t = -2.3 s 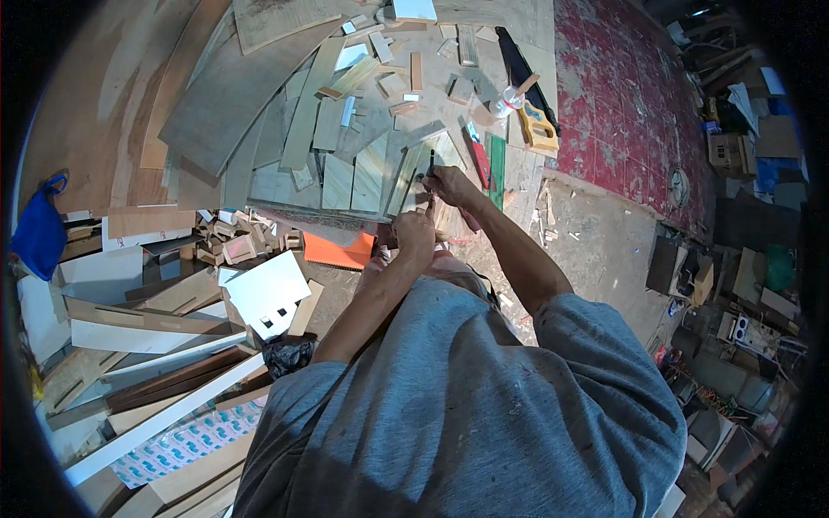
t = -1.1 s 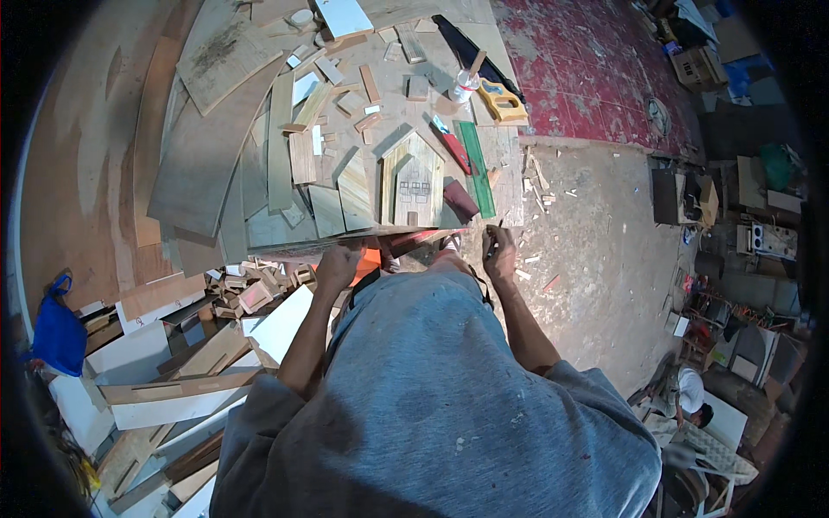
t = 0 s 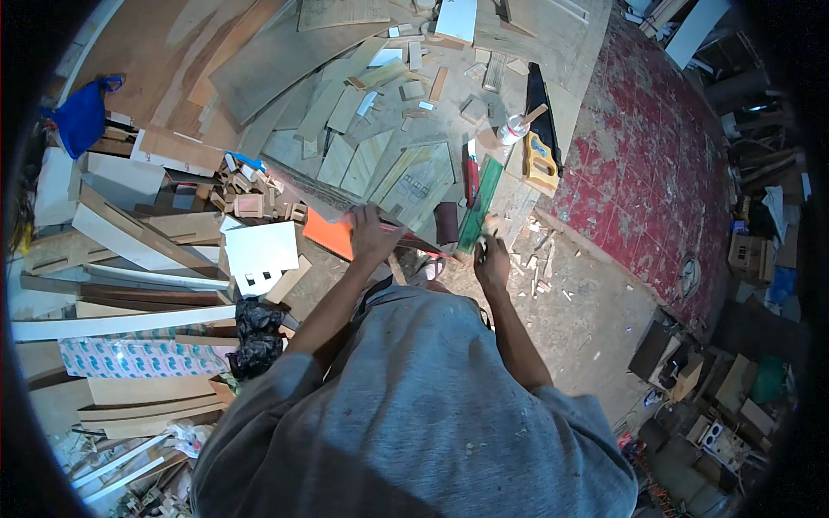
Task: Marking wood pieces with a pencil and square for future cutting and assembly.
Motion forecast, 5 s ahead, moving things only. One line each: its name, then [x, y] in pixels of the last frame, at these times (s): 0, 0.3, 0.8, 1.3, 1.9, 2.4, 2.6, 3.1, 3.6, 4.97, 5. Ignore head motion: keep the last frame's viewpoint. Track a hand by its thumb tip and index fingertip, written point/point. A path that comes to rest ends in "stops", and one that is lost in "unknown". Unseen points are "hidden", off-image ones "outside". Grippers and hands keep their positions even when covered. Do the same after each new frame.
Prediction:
black pen: [484, 246] [520, 292] [516, 290] [505, 292] [437, 306] [430, 302] [440, 295] [462, 206] [459, 197] [484, 237] [487, 241]
left hand: [400, 232]/[372, 205] [413, 221]/[385, 180] [404, 224]/[375, 181] [374, 197]/[377, 206] [374, 207]/[372, 200] [361, 213]/[356, 214] [346, 223]/[339, 225] [318, 252]/[312, 256] [344, 257]/[342, 260] [321, 156]/[319, 158] [322, 153]/[320, 155]
right hand: [479, 244]/[483, 236] [507, 290]/[512, 283] [508, 291]/[512, 284] [497, 292]/[502, 285] [440, 301]/[447, 296] [435, 297]/[429, 307] [436, 287]/[440, 289] [462, 209]/[464, 202] [458, 199]/[464, 198] [474, 241]/[484, 237] [476, 245]/[486, 242]

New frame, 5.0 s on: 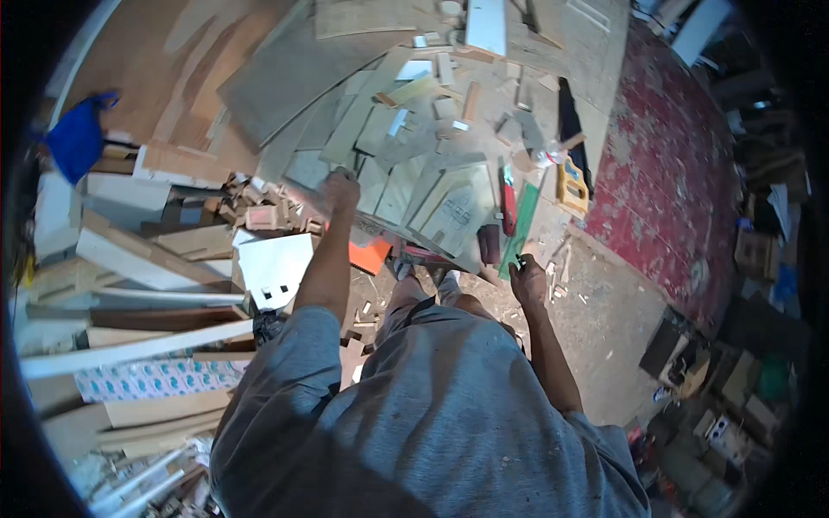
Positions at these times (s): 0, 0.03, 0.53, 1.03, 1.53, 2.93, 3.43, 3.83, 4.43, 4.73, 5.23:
black pen: [519, 260] [522, 264] [522, 253] [539, 253] [485, 265] [486, 244] [483, 249] [475, 260] stops
green transparent ruler: [519, 229] [519, 229] [519, 229] [542, 235] [468, 237] [466, 223] [465, 227] [460, 242] stops
left hand: [350, 175]/[346, 177] [351, 172]/[347, 174] [409, 212]/[405, 211] [471, 255]/[461, 252] [436, 234]/[419, 220] [455, 230]/[422, 204] [454, 229]/[420, 204] [450, 238]/[419, 211] stops
right hand: [510, 264]/[519, 260] [511, 268]/[520, 265] [509, 253]/[527, 251] [523, 260]/[537, 253] [483, 274]/[488, 230] [485, 253]/[483, 219] [480, 256]/[478, 220] [473, 270]/[470, 235] stops

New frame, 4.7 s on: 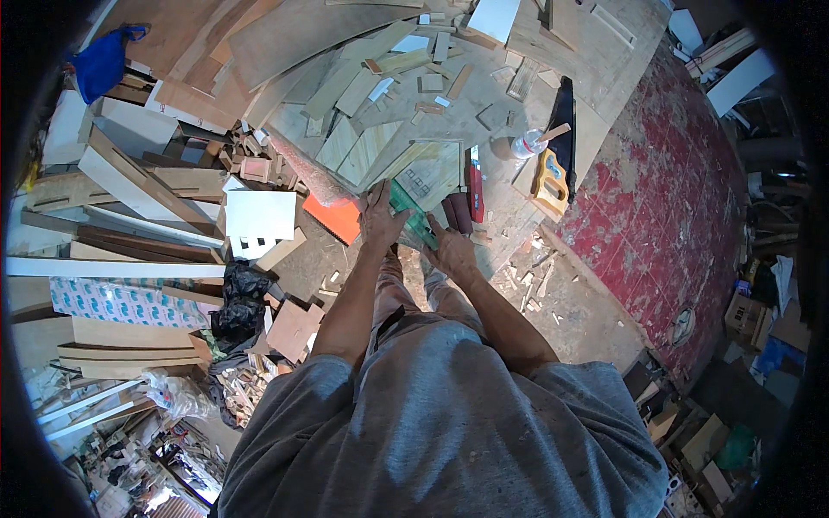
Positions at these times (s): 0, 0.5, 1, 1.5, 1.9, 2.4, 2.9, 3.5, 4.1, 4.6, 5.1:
black pen: [429, 237] [429, 235] [431, 233] [431, 232] [431, 232] [436, 233] [436, 231] [436, 232] [439, 229] [446, 190] [438, 193]
green transparent ruler: [414, 215] [414, 215] [416, 215] [416, 215] [416, 215] [419, 214] [420, 215] [419, 216] [421, 216] [430, 224] [429, 226]
right hand: [426, 248]/[431, 212] [425, 249]/[430, 212] [426, 248]/[432, 212] [426, 248]/[431, 212] [427, 248]/[432, 211] [426, 245]/[437, 212] [430, 243]/[437, 213] [430, 244]/[437, 213] [434, 238]/[440, 211] [429, 185]/[425, 185] [423, 191]/[420, 186]

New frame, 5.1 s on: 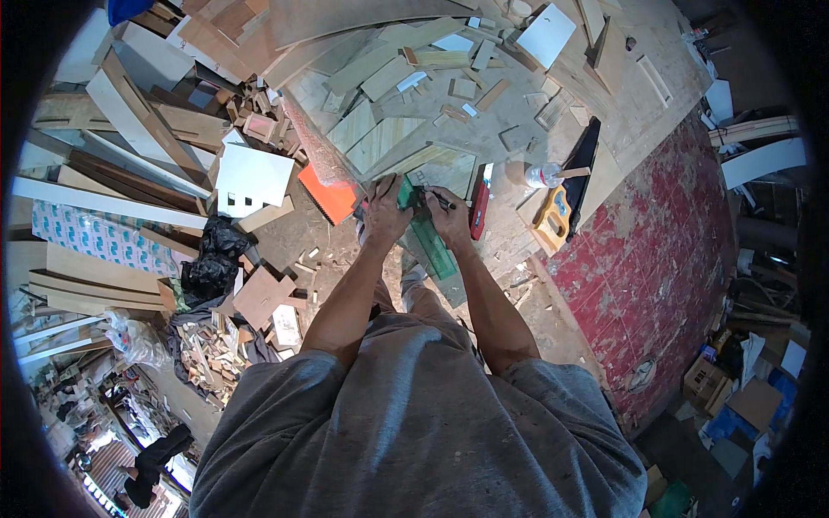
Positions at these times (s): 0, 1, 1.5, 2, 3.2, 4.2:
black pen: [442, 201] [434, 204] [435, 199] [431, 194] [444, 210] [438, 220]
right hand: [428, 195]/[426, 189] [423, 199]/[423, 191] [422, 193]/[421, 185] [419, 188]/[418, 182] [434, 206]/[435, 199] [416, 243]/[430, 217]

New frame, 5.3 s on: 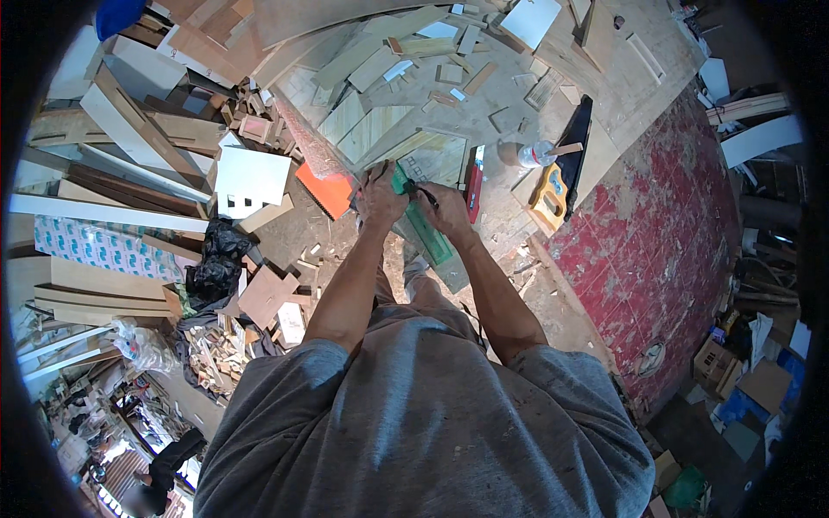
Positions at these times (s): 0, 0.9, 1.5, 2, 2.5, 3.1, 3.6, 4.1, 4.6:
black pen: [426, 196] [424, 192] [435, 198] [430, 198] [428, 187] [434, 197] [430, 217] [428, 233] [444, 231]
green transparent ruler: [421, 219] [420, 218] [420, 219] [421, 220] [421, 218] [420, 218] [402, 212] [398, 226] [373, 164]
left hand: [410, 193]/[389, 160] [404, 197]/[390, 161] [410, 197]/[389, 162] [406, 197]/[391, 163] [404, 198]/[391, 163] [413, 197]/[391, 162] [397, 198]/[375, 166] [385, 212]/[374, 196] [385, 158]/[383, 156]
right hand: [420, 195]/[419, 186] [422, 197]/[421, 188] [426, 197]/[425, 191] [423, 197]/[421, 190] [420, 188]/[417, 183] [424, 197]/[422, 188] [418, 249]/[426, 221] [416, 266]/[423, 237] [420, 240]/[439, 225]

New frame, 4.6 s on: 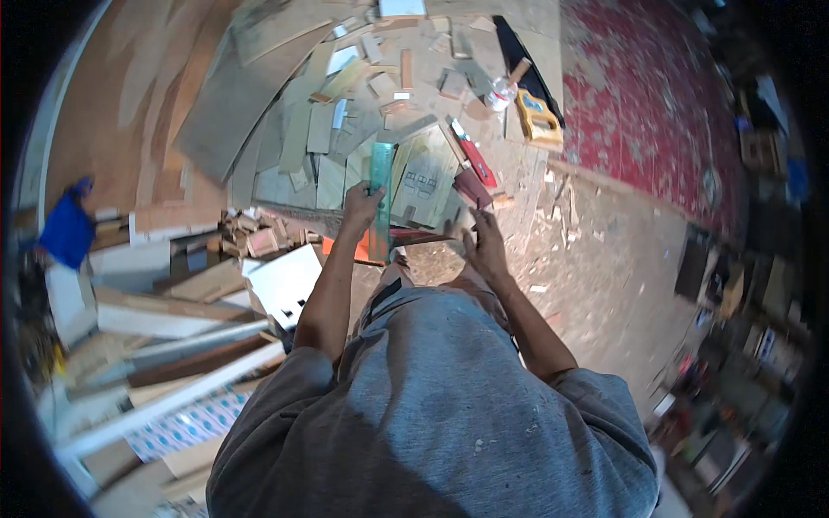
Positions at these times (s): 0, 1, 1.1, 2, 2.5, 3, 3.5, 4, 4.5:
black pen: [477, 211] [428, 199] [428, 199] [428, 201] [430, 201] [426, 199] [426, 198] [439, 204] [437, 204]
green transparent ruler: [380, 201] [396, 196] stops
left hand: [386, 189]/[383, 189] [402, 188]/[389, 178] stops
right hand: [463, 233]/[469, 209] [414, 194]/[414, 190] [414, 194]/[415, 190] [413, 195]/[415, 190] [415, 193]/[415, 192] [413, 194]/[413, 191] [415, 193]/[415, 190] [425, 198]/[426, 194] [424, 197]/[423, 195]

